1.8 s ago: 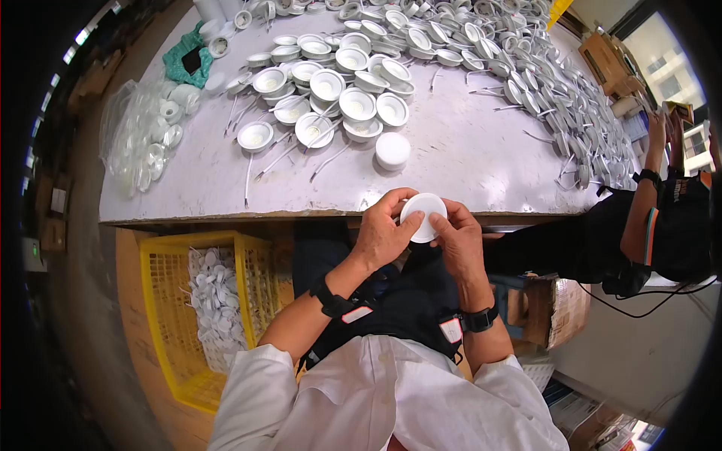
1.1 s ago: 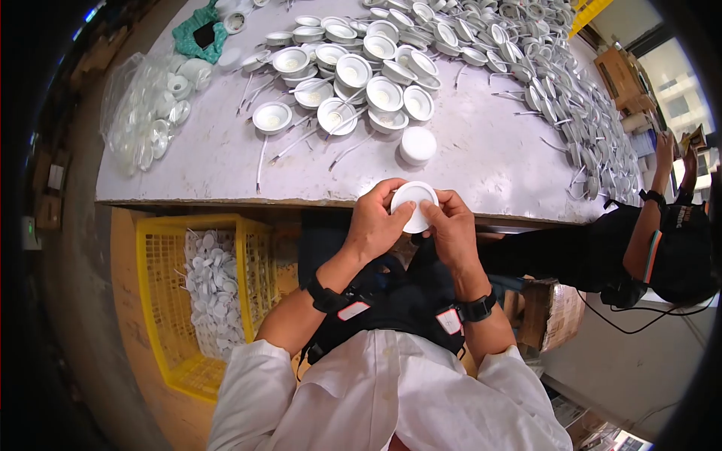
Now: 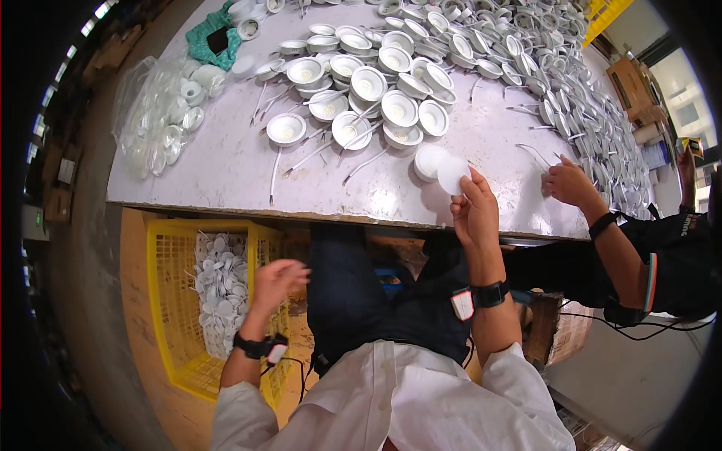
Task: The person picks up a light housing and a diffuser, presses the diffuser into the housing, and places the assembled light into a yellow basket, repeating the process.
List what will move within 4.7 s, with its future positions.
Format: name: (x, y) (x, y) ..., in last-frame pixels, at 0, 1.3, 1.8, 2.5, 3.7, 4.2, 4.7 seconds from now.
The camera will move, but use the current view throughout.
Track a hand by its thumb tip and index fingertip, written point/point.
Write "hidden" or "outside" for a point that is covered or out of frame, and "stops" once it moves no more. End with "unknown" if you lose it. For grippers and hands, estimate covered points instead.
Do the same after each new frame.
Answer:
white diffuser disc: (453, 175) (529, 229) (529, 250) (514, 239) (366, 257) hidden hidden
round white light housing with wire: hidden (557, 164) (552, 171) (522, 242) (371, 261) hidden hidden
white diffuser disc: (430, 160) (430, 160) (430, 160) (430, 160) (430, 160) (438, 161) (456, 190)
left hand: (296, 265)/(301, 263) (521, 194)/(514, 174) (545, 181)/(542, 158) (507, 258)/(519, 219) (368, 259)/(362, 235) (198, 297)/(194, 296) (376, 253)/(376, 243)
right hand: (464, 177)/(462, 166) (534, 232)/(530, 230) (534, 252)/(529, 251) (522, 242)/(523, 228) (441, 211)/(444, 196) (449, 166)/(450, 162) (469, 196)/(466, 189)

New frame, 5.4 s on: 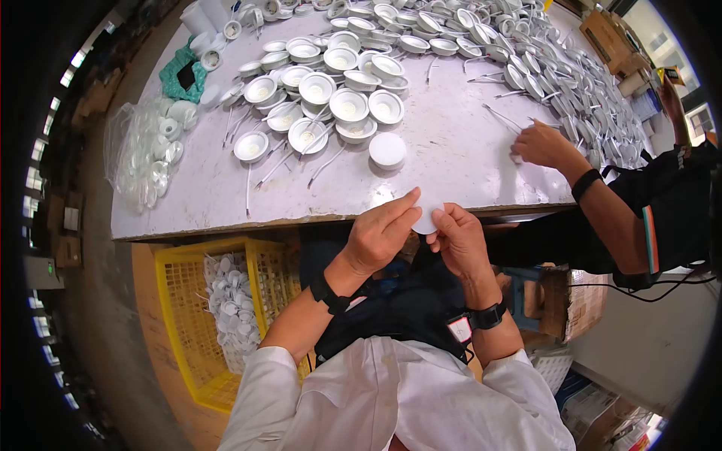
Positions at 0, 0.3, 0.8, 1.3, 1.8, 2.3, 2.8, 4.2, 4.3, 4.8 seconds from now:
white diffuser disc: (426, 216) (479, 203) (523, 218) (521, 212) (414, 212) (383, 215) (382, 219) hidden hidden hidden
round white light housing with wire: hidden (537, 140) (542, 138) (520, 156) (380, 216) (370, 219) (373, 221) hidden hidden hidden
white diffuser disc: (387, 149) (387, 149) (387, 149) (387, 149) (387, 149) (387, 149) (387, 149) (431, 177) (429, 191) (438, 208)
left hand: (409, 220)/(415, 206) (455, 201)/(458, 187) (529, 153)/(529, 118) (519, 173)/(496, 135) (407, 240)/(382, 187) (380, 223)/(368, 192) (375, 225)/(374, 196) (370, 229)/(377, 228) (409, 205)/(414, 205) (428, 209)/(436, 217)
right hand: (436, 213)/(426, 209) (489, 206)/(482, 206) (532, 223)/(525, 220) (531, 216)/(524, 212) (427, 210)/(421, 198) (396, 214)/(398, 199) (392, 218)/(404, 216) (442, 181)/(442, 175) (441, 197)/(440, 189) (452, 208)/(446, 202)

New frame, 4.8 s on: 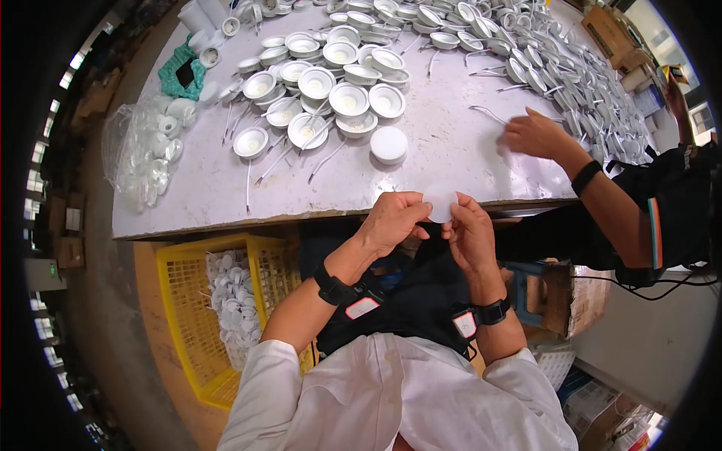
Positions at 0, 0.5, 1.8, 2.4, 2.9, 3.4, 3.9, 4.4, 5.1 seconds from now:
white diffuser disc: (440, 203) (507, 187) (493, 196) (449, 214) (268, 246) hidden hidden hidden hidden
round white light housing with wire: hidden (526, 120) (493, 197) (449, 216) (263, 248) hidden hidden hidden hidden
white diffuser disc: (388, 142) (388, 142) (388, 142) (388, 142) (388, 142) (398, 142) (412, 141) (421, 147) (461, 183)
left hand: (430, 204)/(438, 212) (478, 181)/(466, 169) (489, 215)/(488, 169) (448, 214)/(449, 196) (259, 247)/(258, 235) (224, 313)/(222, 311) (351, 211)/(340, 189) (381, 170)/(359, 149) (449, 184)/(458, 189)
right hand: (455, 202)/(448, 196) (507, 197)/(509, 192) (501, 200)/(505, 185) (454, 215)/(457, 201) (405, 154)/(417, 142) (407, 144)/(410, 135) (422, 144)/(424, 136) (432, 147)/(432, 137) (470, 183)/(466, 175)

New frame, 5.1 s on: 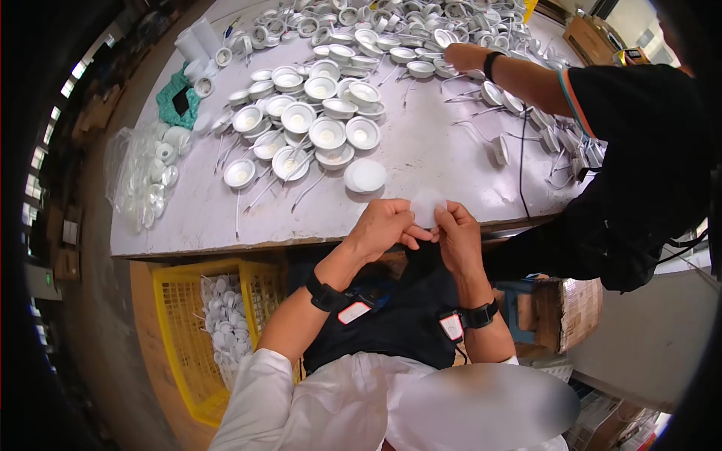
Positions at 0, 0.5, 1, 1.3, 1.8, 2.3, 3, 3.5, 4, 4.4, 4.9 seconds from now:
white diffuser disc: (429, 209) (509, 223) (513, 222) (459, 234) (415, 251) (350, 257) hidden hidden hidden hidden hidden
round white light housing with wire: (500, 150) (506, 147) (502, 210) (457, 235) (410, 256) (338, 262) hidden hidden hidden hidden hidden
white diffuser disc: (368, 175) (368, 175) (368, 175) (368, 175) (368, 175) (368, 175) (375, 171) (380, 174) (376, 178) (381, 170) (408, 201)
left hand: (416, 210)/(425, 215) (499, 162)/(496, 126) (493, 232)/(489, 190) (459, 254)/(453, 209) (421, 253)/(416, 228) (346, 247)/(349, 237) (211, 340)/(207, 343) (330, 238)/(317, 223) (353, 192)/(337, 179) (352, 176)/(344, 181) (402, 204)/(409, 206)
right hand: (438, 208)/(435, 201) (518, 226)/(515, 224) (521, 224)/(518, 214) (468, 234)/(469, 217) (427, 247)/(431, 226) (367, 247)/(368, 230) (382, 173)/(385, 167) (390, 174)/(390, 165) (385, 177)/(386, 166) (389, 170)/(390, 156) (425, 201)/(419, 185)

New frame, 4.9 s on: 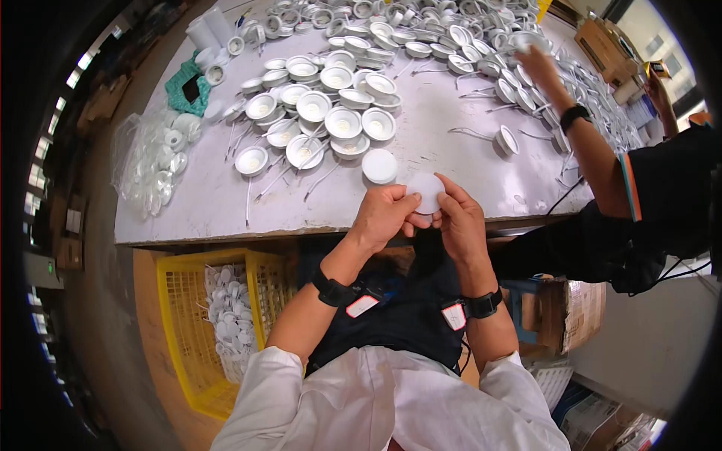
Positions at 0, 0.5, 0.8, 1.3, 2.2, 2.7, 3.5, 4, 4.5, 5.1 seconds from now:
white diffuser disc: (425, 193) (517, 200) (537, 207) (508, 202) (428, 227) (290, 243) hidden hidden hidden hidden
round white light housing with wire: (507, 141) (507, 141) (509, 141) (498, 198) (429, 226) (289, 244) hidden hidden hidden hidden
white diffuser disc: (379, 165) (379, 165) (379, 165) (379, 165) (379, 165) (379, 165) (402, 160) (406, 201) (434, 228) (448, 226)
left hand: (420, 195)/(425, 197) (482, 189)/(475, 176) (511, 155)/(498, 124) (496, 218)/(488, 179) (419, 225)/(424, 200) (284, 238)/(279, 224) (227, 324)/(228, 324) (396, 212)/(397, 207) (409, 220)/(419, 211) (426, 226)/(435, 211)
right hand: (442, 193)/(436, 178) (510, 202)/(508, 198) (540, 217)/(541, 210) (514, 222)/(516, 203) (438, 248)/(428, 233) (390, 220)/(387, 194) (413, 158)/(413, 153) (421, 203)/(419, 192) (449, 235)/(447, 226) (456, 230)/(451, 220)

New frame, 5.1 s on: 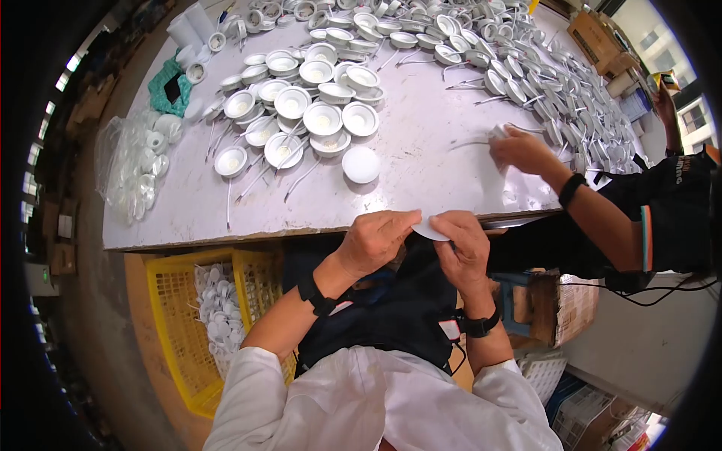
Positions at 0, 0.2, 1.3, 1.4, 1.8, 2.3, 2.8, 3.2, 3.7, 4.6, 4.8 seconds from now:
white diffuser disc: (432, 229) (461, 216) (492, 198) (475, 205) (418, 215) (407, 221) (407, 225) (397, 225) (270, 249) hidden hidden
round white light housing with wire: hidden hidden (471, 194) (453, 205) (417, 210) (409, 220) (409, 224) (398, 224) (269, 249) hidden hidden
white diffuser disc: (361, 163) (361, 163) (361, 163) (361, 163) (361, 163) (361, 163) (361, 163) (361, 163) (361, 163) (385, 170) (378, 186)
left hand: (408, 228)/(417, 213) (435, 217)/(438, 198) (458, 200)/(447, 177) (441, 208)/(435, 187) (402, 228)/(409, 205) (397, 224)/(405, 214) (398, 225)/(400, 214) (386, 225)/(389, 215) (263, 249)/(265, 233) (228, 313)/(228, 310) (289, 278)/(293, 270)
right hand: (440, 231)/(435, 222) (458, 227)/(456, 216) (502, 213)/(502, 195) (483, 218)/(482, 198) (437, 238)/(427, 216) (412, 244)/(406, 224) (410, 244)/(406, 228) (406, 246)/(399, 233) (377, 212)/(377, 185) (398, 169)/(397, 156) (394, 191)/(391, 172)

